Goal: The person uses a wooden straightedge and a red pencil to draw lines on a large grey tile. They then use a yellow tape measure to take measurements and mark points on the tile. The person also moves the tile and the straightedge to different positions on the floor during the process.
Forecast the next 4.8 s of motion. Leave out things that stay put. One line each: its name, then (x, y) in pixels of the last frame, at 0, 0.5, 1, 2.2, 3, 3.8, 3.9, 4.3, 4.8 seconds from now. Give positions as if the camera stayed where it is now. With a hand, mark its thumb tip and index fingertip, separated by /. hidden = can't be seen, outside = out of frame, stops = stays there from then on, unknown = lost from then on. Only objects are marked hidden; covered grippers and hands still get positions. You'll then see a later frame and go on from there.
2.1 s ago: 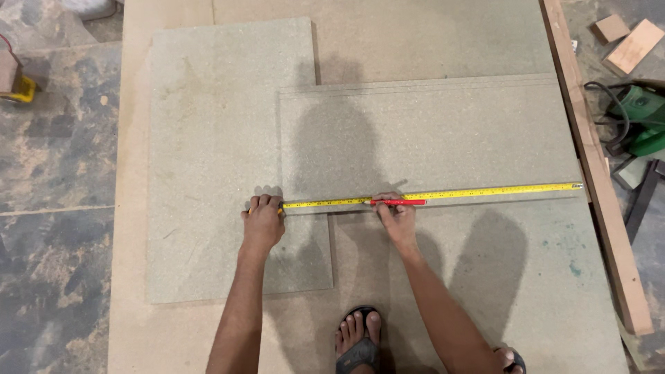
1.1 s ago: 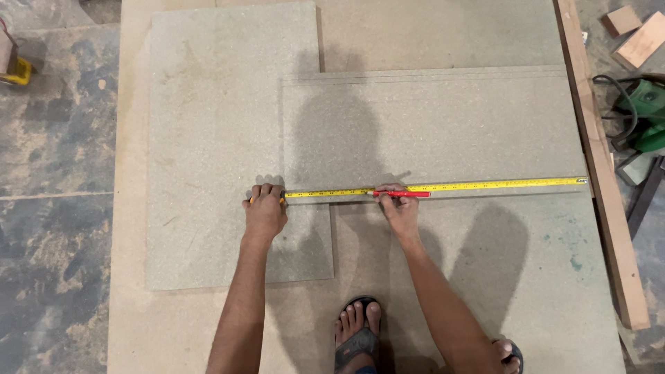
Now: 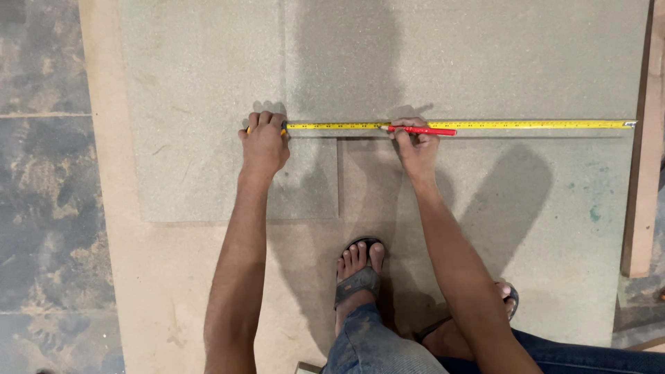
yellow tape measure: (281, 129) (280, 130) (281, 131) (385, 148) (422, 134) (500, 126) (498, 123) (495, 115) (481, 112)
red pencil: (420, 130) (420, 131) (421, 131) (422, 184) (443, 131) (526, 125) (528, 119) (511, 112) (500, 113)
left hand: (284, 137)/(282, 121) (284, 138)/(282, 121) (284, 137)/(282, 121) (388, 142)/(380, 132) (285, 133)/(287, 144) (385, 167)/(392, 139) (393, 169)/(400, 141) (333, 164)/(329, 143) (330, 159)/(324, 138)
right hand: (398, 127)/(394, 123) (398, 127)/(394, 123) (399, 128)/(395, 124) (411, 167)/(411, 153) (411, 135)/(426, 125) (503, 129)/(517, 115) (509, 126)/(522, 110) (502, 116)/(512, 97) (479, 118)/(498, 101)

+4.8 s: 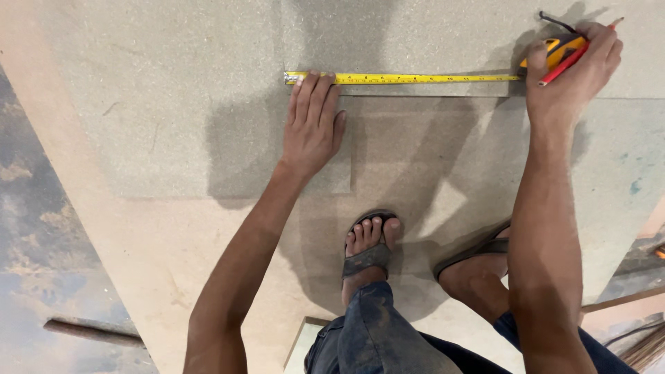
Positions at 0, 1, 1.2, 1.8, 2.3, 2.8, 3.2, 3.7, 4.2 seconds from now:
red pencil: (575, 56) (406, 86) (410, 74) (413, 68) stops
right hand: (543, 61)/(577, 38) (393, 72)/(379, 60) (378, 72)/(376, 68) (375, 72)/(375, 69) (379, 70)/(380, 71) stops

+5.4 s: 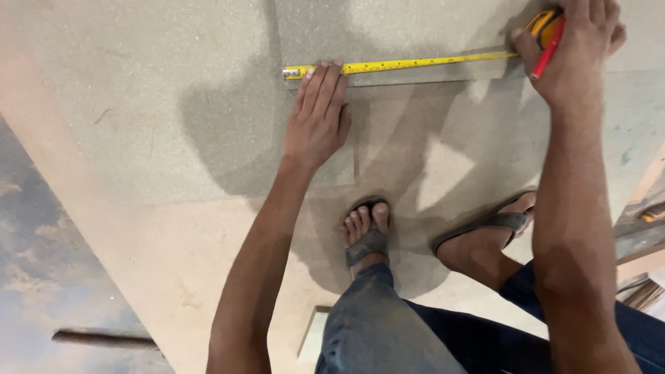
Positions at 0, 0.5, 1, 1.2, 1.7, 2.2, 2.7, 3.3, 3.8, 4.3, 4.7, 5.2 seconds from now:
yellow tape measure: (544, 31) outside outside outside outside outside outside outside outside outside stops
red pencil: (550, 48) outside outside outside outside outside outside outside outside outside outside outside
left hand: (343, 106)/(341, 73) (299, 29)/outside outside outside outside outside outside outside outside outside stops
right hand: (525, 42)/(550, 10) outside outside outside outside outside outside outside outside outside outside outside

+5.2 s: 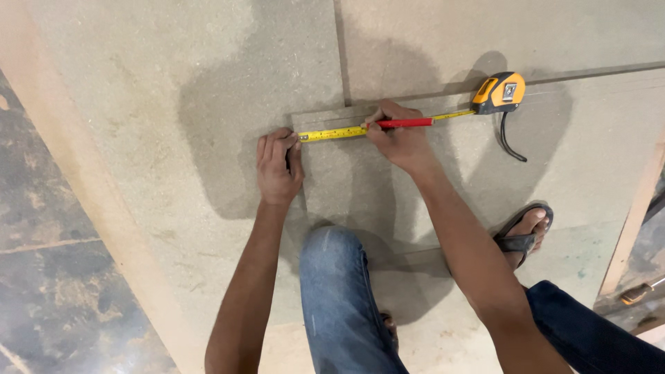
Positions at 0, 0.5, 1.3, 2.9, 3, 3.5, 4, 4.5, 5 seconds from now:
yellow tape measure: (499, 93) (499, 93) (499, 93) (500, 92) (491, 104) (513, 161) (487, 294) stops
red pencil: (400, 124) (403, 124) (403, 126) (479, 109) (497, 111) (524, 187) (485, 301) (494, 303) (494, 303)
large grey rectangular tile: (476, 175) (476, 175) (476, 175) (476, 175) (476, 175) (454, 183) (423, 134) stops
left hand: (297, 143)/(295, 138) (297, 143)/(295, 139) (298, 144)/(295, 139) (298, 145)/(296, 141) (299, 143)/(297, 139) (284, 135)/(271, 111) unknown
right hand: (370, 124)/(376, 123) (372, 123)/(375, 122) (375, 124)/(379, 124) (460, 90)/(462, 74) (464, 120)/(480, 80) (497, 177)/(521, 144) (468, 282)/(490, 275) (497, 295)/(518, 281) (568, 258)/(590, 254)

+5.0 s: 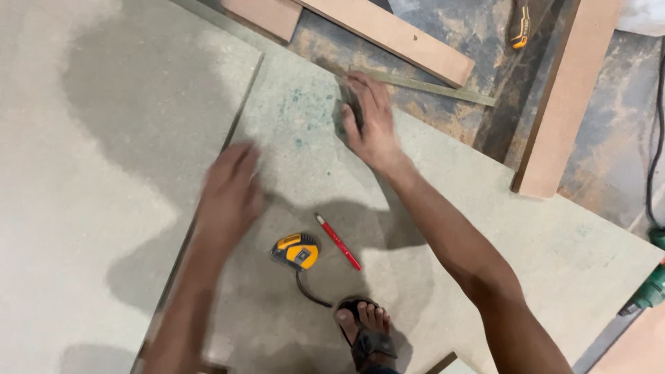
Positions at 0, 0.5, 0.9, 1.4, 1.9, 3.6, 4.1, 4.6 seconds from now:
large grey rectangular tile: (88, 171) (88, 171) (88, 171) (88, 171) (88, 171) (75, 208) (58, 226) (40, 239)
left hand: (249, 184)/(253, 153) (316, 121)/(302, 92) (315, 118)/(303, 93) (318, 117)/(306, 91) (319, 118)/(307, 90) outside/(9, 222) outside/(9, 229) outside

